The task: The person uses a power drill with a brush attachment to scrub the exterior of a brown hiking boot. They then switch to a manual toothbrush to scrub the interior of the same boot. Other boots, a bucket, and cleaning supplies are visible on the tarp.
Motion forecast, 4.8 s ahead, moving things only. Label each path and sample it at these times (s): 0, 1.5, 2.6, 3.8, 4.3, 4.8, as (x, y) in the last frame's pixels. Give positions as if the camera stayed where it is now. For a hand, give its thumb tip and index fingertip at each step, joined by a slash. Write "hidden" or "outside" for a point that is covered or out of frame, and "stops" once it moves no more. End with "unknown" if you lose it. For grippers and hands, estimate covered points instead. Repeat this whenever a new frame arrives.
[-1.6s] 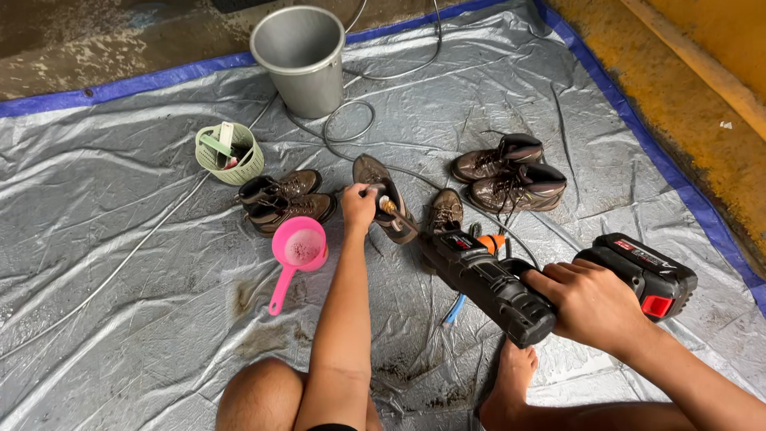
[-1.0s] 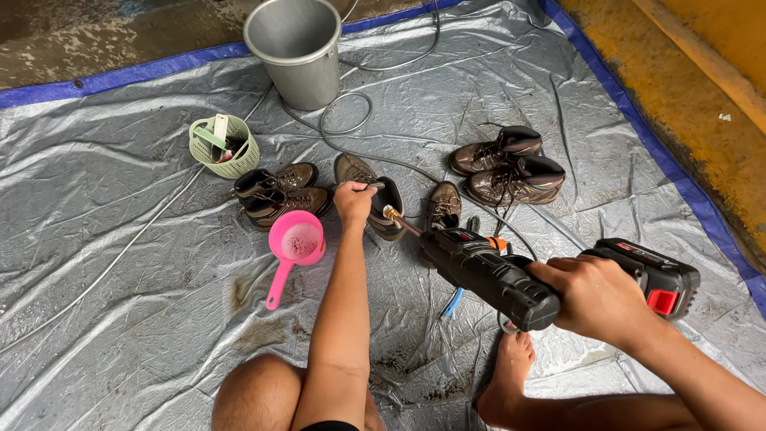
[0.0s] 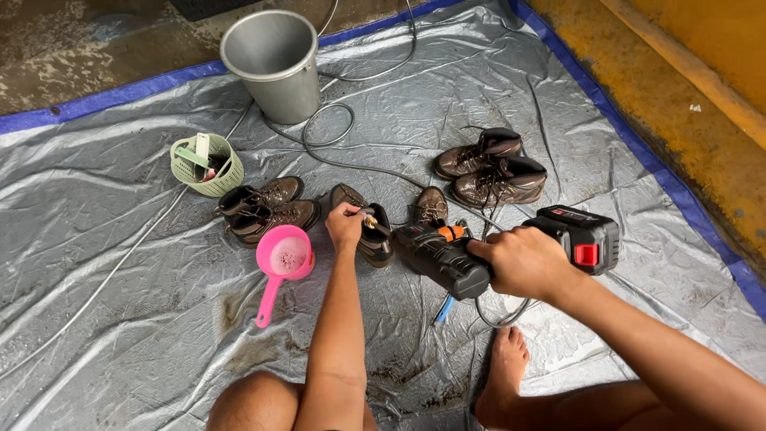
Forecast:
black cordless pressure washer gun: (452, 263) (425, 246) (437, 258) (445, 295) (455, 288) (460, 280)
brown hiking boot: (364, 224) (364, 230) (356, 209) stops
left hand: (363, 213)/(359, 208) (366, 218)/(363, 213) (360, 245)/(350, 225) (367, 245)/(355, 232) stops
right hand: (503, 277)/(476, 256) (471, 250)/(462, 246) (475, 276)/(456, 256) (492, 309)/(470, 286) (503, 312)/(481, 281) (508, 305)/(487, 278)

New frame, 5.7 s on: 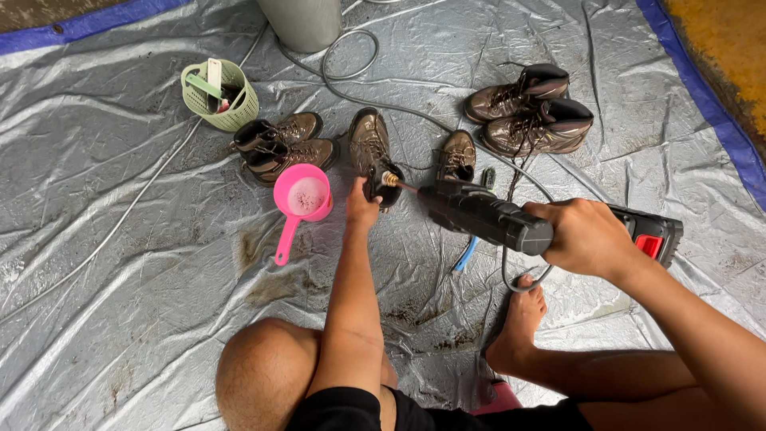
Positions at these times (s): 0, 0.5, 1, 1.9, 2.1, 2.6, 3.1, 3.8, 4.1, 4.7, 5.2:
black cordless pressure washer gun: (493, 219) (461, 230) (447, 231) (419, 233) (428, 212) (430, 211) (445, 218) (444, 206) (443, 183) (435, 216) (432, 231)
brown hiking boot: (372, 153) (374, 158) (364, 168) (380, 181) (383, 189) (370, 155) (363, 139) (370, 169) (377, 179) (374, 195) (379, 201)
left hand: (379, 199)/(370, 181) (380, 199)/(379, 170) (379, 183)/(376, 179) (387, 190)/(381, 187) (386, 186)/(381, 181) (376, 163)/(374, 157) (366, 151)/(364, 141) (370, 172)/(371, 166) (380, 178)/(380, 172) (384, 181)/(344, 185) (394, 192)/(356, 191)
right hand: (551, 240)/(526, 223) (512, 243)/(492, 229) (492, 239)/(475, 223) (455, 235)/(440, 225) (442, 247)/(447, 234) (424, 248)/(433, 258) (431, 255)/(436, 250) (455, 244)/(463, 230) (467, 207)/(478, 191) (473, 225)/(458, 211) (481, 238)/(449, 215)

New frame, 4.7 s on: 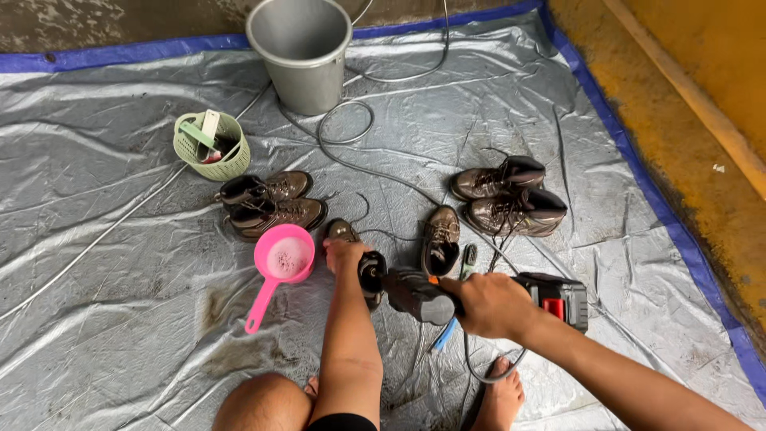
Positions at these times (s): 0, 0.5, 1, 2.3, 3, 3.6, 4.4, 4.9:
black cordless pressure washer gun: (423, 298) (418, 312) (421, 326) (438, 321) (451, 323) (489, 306) (491, 271) (476, 280)
brown hiking boot: (356, 259) (360, 265) (361, 266) (364, 204) (350, 210) (348, 235) (350, 230) (363, 239)
left hand: (367, 246)/(326, 245) (376, 258)/(337, 252) (371, 271)/(331, 250) (372, 216)/(338, 191) (364, 218)/(320, 194) (357, 256)/(343, 223) (355, 257)/(362, 239) (353, 232)/(355, 238)
right hand: (461, 312)/(446, 295) (468, 326)/(435, 296) (466, 343)/(439, 313) (483, 332)/(467, 315) (500, 350)/(481, 319) (516, 347)/(526, 342) (512, 312)/(519, 308) (501, 321)/(506, 312)

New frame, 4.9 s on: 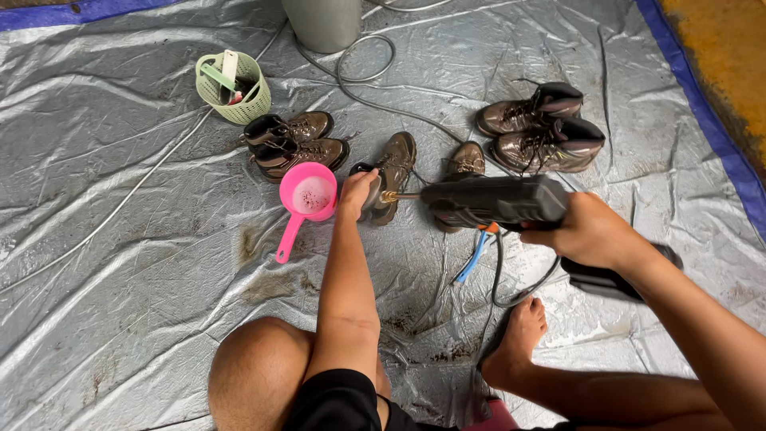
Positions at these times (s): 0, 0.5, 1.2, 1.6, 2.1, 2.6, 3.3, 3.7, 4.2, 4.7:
black cordless pressure washer gun: (500, 201) (483, 187) (514, 219) (509, 235) (526, 210) (528, 199) (539, 205) (515, 226) (511, 220) (478, 173)
left hand: (377, 170)/(379, 177) (370, 171)/(365, 167) (382, 182)/(372, 165) (376, 187)/(378, 169) (382, 186)/(377, 175) (375, 190)/(379, 172) (385, 179)/(390, 170) (381, 184)/(381, 174) (387, 183)/(379, 169) (384, 176)/(383, 162)
right hand: (525, 240)/(531, 231) (497, 224)/(518, 224) (516, 266)/(527, 272) (517, 277)/(531, 283) (529, 254)/(535, 254) (540, 242)/(550, 245) (549, 254)/(555, 249) (524, 270)/(545, 279) (521, 261)/(542, 267) (498, 208)/(513, 197)

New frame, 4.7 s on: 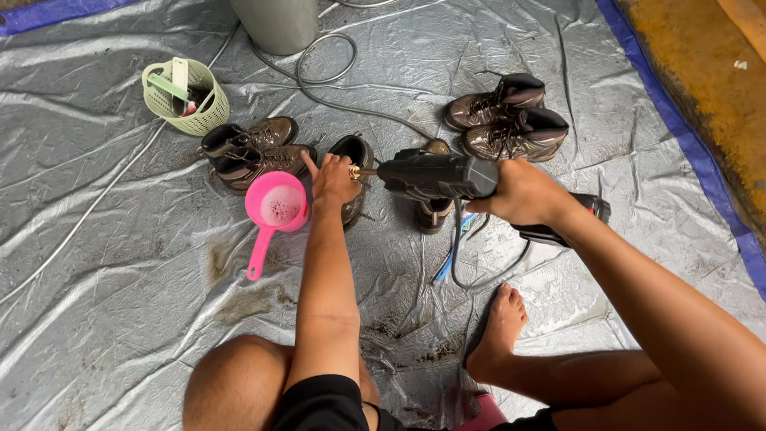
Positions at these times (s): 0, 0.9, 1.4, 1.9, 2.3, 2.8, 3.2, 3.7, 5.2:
black cordless pressure washer gun: (443, 176) (448, 194) (454, 190) (473, 192) (480, 187) (467, 203) (463, 201) (498, 190) (505, 189)
left hand: (351, 181)/(349, 166) (360, 169)/(356, 164) (355, 172)/(354, 164) (350, 175)/(354, 166) (352, 176)/(356, 167) (353, 176)/(358, 167) (362, 178)/(359, 174) (367, 183)/(372, 174) (388, 185)/(363, 160)
right hand: (465, 211)/(479, 198) (475, 215)/(487, 198) (481, 216)/(493, 202) (500, 221)/(516, 210) (507, 220)/(524, 213) (496, 233)/(507, 219) (490, 231)/(504, 219) (526, 223)/(545, 216) (530, 223)/(545, 208)

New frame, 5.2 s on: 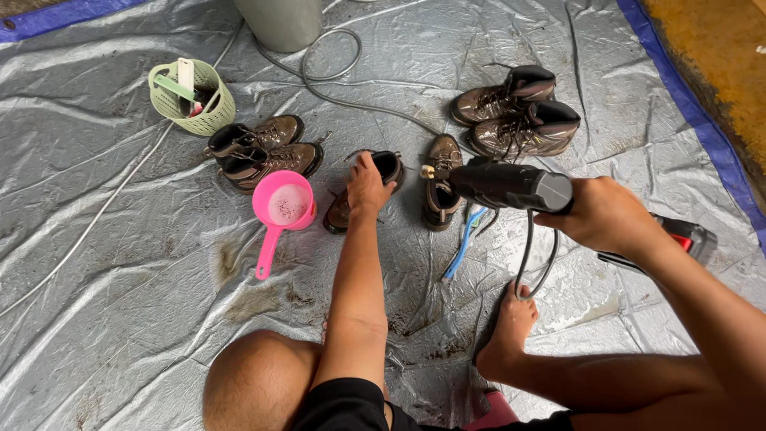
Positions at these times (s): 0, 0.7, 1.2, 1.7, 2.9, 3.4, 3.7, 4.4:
black cordless pressure washer gun: (515, 187) (491, 164) (446, 222) (434, 207) (494, 239) (482, 256) (476, 258) (461, 231)
brown hiking boot: (367, 187) (381, 184) (359, 206) (354, 197) (360, 190) stops
left hand: (395, 184)/(370, 159) (361, 209)/(371, 197) (371, 239)/(353, 245) (370, 212)/(357, 234) (351, 212)/(345, 220) (347, 215)/(337, 220) (348, 216)/(336, 220) (351, 213)/(319, 200)
right hand: (541, 222)/(556, 206) (485, 200)/(490, 198) (438, 255)/(447, 265) (429, 244)/(439, 250) (520, 277)/(527, 272) (502, 295)/(500, 297) (499, 297)/(505, 293) (483, 265)/(502, 256)

